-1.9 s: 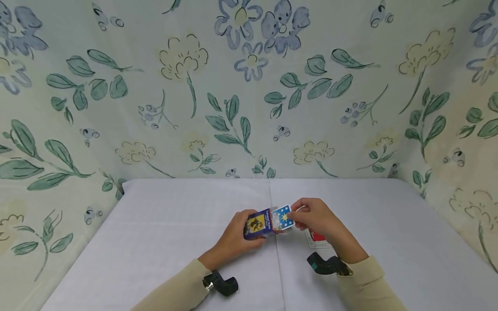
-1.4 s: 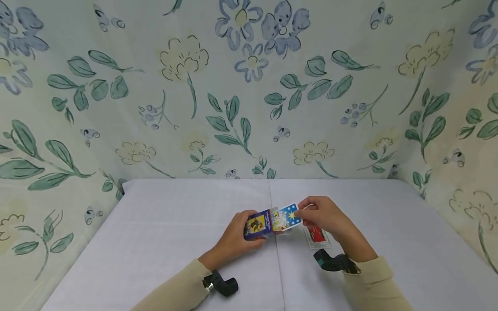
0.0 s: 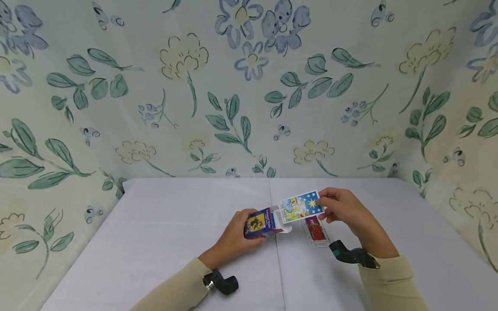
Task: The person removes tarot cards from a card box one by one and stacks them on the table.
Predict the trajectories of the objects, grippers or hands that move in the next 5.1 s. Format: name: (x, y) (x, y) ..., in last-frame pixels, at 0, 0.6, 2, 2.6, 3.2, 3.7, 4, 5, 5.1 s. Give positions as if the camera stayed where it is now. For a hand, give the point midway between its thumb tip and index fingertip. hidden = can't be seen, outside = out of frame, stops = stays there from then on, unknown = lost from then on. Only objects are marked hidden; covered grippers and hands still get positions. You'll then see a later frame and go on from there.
tarot card with yellow star: (301, 206) (304, 202) (315, 205) (318, 211) (319, 214) (319, 218) (318, 218) (317, 225) (317, 226)
right hand: (320, 200) (324, 196) (330, 201) (329, 200) (327, 202) (327, 207) (327, 209) (326, 216) (326, 217)

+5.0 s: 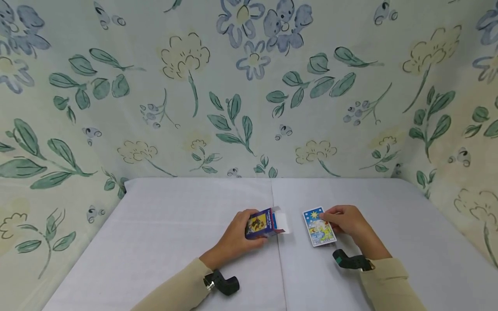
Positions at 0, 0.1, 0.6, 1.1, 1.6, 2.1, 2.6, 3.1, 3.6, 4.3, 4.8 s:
right hand: (328, 217) (328, 218) (328, 220) (329, 222) (329, 224) (329, 225) (329, 223) (328, 224) (329, 224) (326, 218) (316, 212)

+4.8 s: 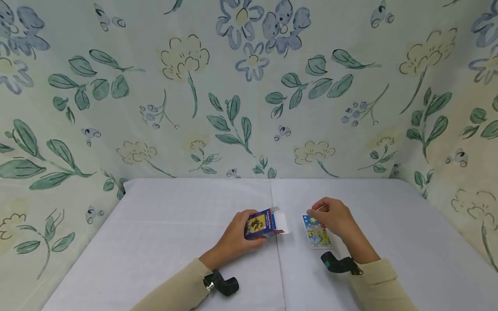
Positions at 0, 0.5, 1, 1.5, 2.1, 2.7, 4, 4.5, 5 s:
right hand: (315, 212) (303, 211) (295, 213) (285, 216) (281, 221) (281, 223) (283, 223) (286, 221) (290, 219)

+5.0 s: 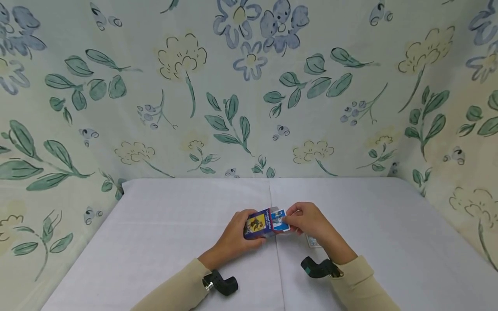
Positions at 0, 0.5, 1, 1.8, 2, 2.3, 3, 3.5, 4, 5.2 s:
blue tarot card with gray robed figure: (279, 220) (282, 219) (285, 219) (288, 217) (290, 216) (292, 215) (297, 212) (300, 213) (302, 213) (311, 208)
right hand: (289, 218) (292, 216) (298, 215) (306, 212) (307, 211) (310, 209) (317, 205) (318, 202) (319, 202) (328, 195)

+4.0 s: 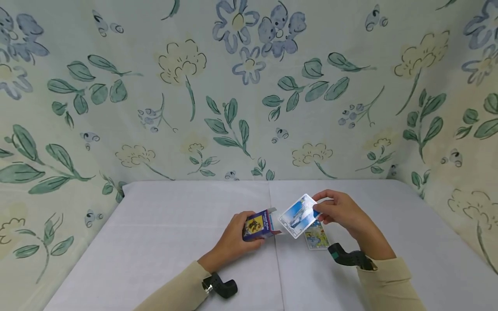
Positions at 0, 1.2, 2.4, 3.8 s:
blue tarot card with gray robed figure: (300, 215) (310, 210) (320, 220) (316, 228)
right hand: (318, 204) (326, 197) (326, 204) (322, 214)

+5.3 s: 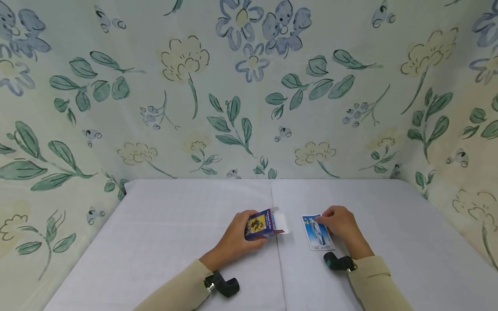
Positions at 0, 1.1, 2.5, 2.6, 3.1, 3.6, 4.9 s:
right hand: (327, 221) (326, 220) (323, 215) (320, 212) (309, 209) (298, 209) (284, 218)

